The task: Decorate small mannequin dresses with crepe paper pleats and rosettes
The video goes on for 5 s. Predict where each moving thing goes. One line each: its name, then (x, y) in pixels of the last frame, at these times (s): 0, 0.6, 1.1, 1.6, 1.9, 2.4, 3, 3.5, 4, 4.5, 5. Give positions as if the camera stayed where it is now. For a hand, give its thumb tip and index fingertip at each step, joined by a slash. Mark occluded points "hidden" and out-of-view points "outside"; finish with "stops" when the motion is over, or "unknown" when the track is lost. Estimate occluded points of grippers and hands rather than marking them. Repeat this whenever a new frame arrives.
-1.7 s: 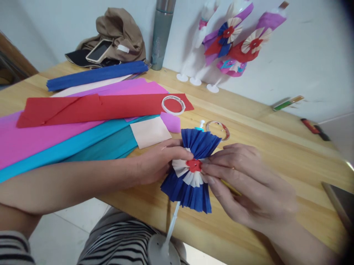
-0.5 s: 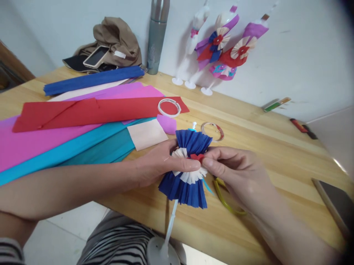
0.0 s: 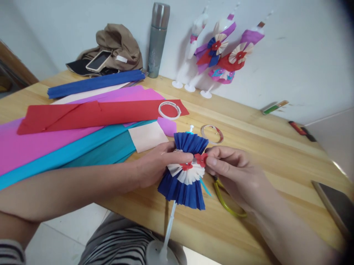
small mannequin with blue pleated dress: (183, 178) (167, 163) (163, 168) (163, 168) (163, 168) (163, 168) (163, 168) (163, 168) (163, 168) (161, 161) (160, 162)
small red paper cutout: (201, 159) (199, 152) (197, 154) (197, 157) (195, 158) (197, 155) (194, 156) (196, 149) (199, 142) (192, 152) (192, 152)
left hand: (204, 160)/(198, 154) (179, 145)/(177, 146) (196, 153)/(191, 147) (199, 160)/(187, 163) (207, 167)/(189, 166) (196, 160)/(188, 166) (197, 163)/(188, 165) (188, 143)/(180, 152) (185, 125)/(173, 146) (170, 135)/(168, 128) (166, 130)/(167, 129)
right hand: (204, 157)/(208, 167) (201, 149)/(209, 163) (200, 152)/(202, 162) (201, 156)/(204, 166) (198, 159)/(200, 167) (198, 157)/(202, 166) (198, 156)/(201, 164) (197, 149)/(201, 156) (198, 144)/(203, 153) (208, 145)/(209, 148) (207, 144)/(204, 147)

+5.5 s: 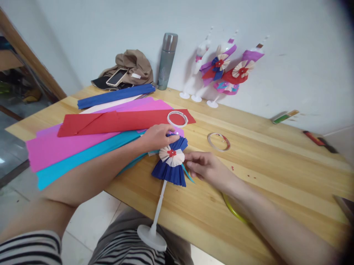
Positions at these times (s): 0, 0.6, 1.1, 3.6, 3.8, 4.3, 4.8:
small mannequin with blue pleated dress: (170, 166) (150, 156) (142, 153) (169, 163) stops
red paper flower: hidden hidden hidden (195, 125) (194, 132) (188, 142) (188, 143)
cream crepe paper square: (155, 139) (155, 139) (162, 145) (160, 118) stops
left hand: (176, 137)/(175, 132) (162, 121)/(170, 111) (155, 119)/(163, 113) (173, 134)/(171, 130) (179, 128)/(179, 129) (187, 141)/(182, 143) (185, 141)/(181, 145)
right hand: (182, 165)/(180, 166) (182, 136)/(181, 139) (172, 150)/(167, 153) (194, 126)/(200, 131) (195, 134)/(200, 138) (190, 140)/(192, 146) (187, 145)/(191, 147)

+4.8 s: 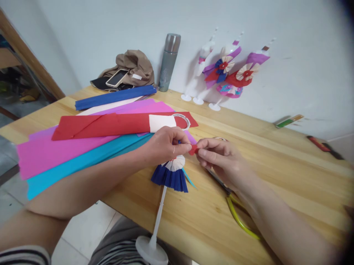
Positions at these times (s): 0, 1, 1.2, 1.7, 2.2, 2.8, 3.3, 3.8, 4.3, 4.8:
red paper flower: (193, 149) (193, 150) (192, 150) (189, 150) (171, 156) stops
red paper flower: hidden hidden hidden (180, 135) (175, 133) (178, 135) (178, 136) (178, 137) (169, 131) (171, 146)
left hand: (189, 147)/(185, 152) (188, 146)/(184, 153) (188, 147)/(184, 154) (175, 132)/(174, 138) (169, 130)/(170, 136) (172, 133)/(172, 140) (173, 134)/(172, 140) (172, 135)/(173, 141) (162, 131)/(162, 138) (165, 141)/(165, 149)
right hand: (193, 153)/(196, 154) (190, 152)/(197, 155) (189, 152)/(195, 155) (187, 151)/(194, 157) (177, 152)/(174, 158) (178, 157)/(173, 162) (182, 156)/(176, 161) (180, 157)/(171, 160) stops

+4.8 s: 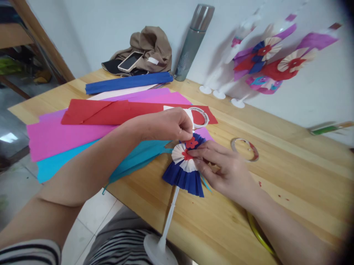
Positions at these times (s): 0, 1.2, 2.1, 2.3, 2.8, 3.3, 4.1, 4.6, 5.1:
left hand: (184, 136)/(184, 146) (187, 134)/(194, 139) (182, 137)/(191, 143) (183, 138)/(191, 144) (181, 142)/(189, 149) (183, 152)/(186, 152) (181, 149)/(185, 153) (180, 144)/(182, 151) (176, 136)/(175, 142)
right hand: (197, 157)/(187, 157) (200, 150)/(199, 157) (197, 156)/(193, 163) (199, 156)/(193, 161) (203, 156)/(197, 161) (204, 158)/(199, 164) (203, 158)/(197, 164) (203, 158)/(198, 163) (200, 158)/(190, 158)

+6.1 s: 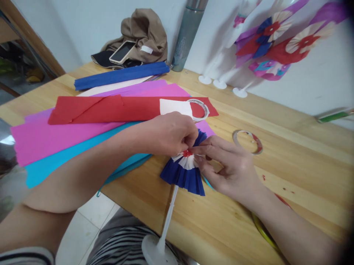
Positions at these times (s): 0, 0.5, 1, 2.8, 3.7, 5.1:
left hand: (179, 144)/(183, 153) (178, 146)/(179, 156) (176, 150)/(174, 158) (175, 151)/(170, 161) (177, 150)/(168, 161) (173, 147)/(170, 158)
right hand: (200, 156)/(189, 159) (198, 157)/(190, 164) (195, 159)/(192, 167) unknown

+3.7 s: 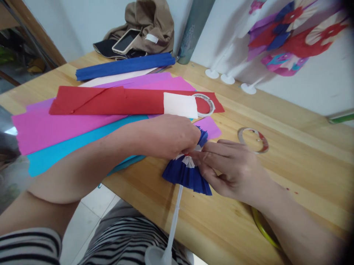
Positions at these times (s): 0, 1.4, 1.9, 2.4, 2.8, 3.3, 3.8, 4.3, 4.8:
red paper flower: hidden hidden hidden hidden hidden (164, 136) (162, 137) (164, 136) (167, 143)
left hand: (180, 145)/(170, 156) (176, 142)/(173, 153) (176, 142)/(175, 153) (177, 146)/(175, 157) (176, 142)/(175, 154) (159, 134)/(165, 138) (160, 130)/(163, 132) (159, 134)/(159, 138) (185, 145)/(184, 147)
right hand: (203, 158)/(197, 169) (201, 152)/(191, 156) (200, 154)/(194, 162) (200, 153)/(193, 161) (199, 152)/(189, 156) (205, 147)/(197, 151) (207, 145)/(200, 149) (207, 145)/(199, 150) (201, 151)/(195, 147)

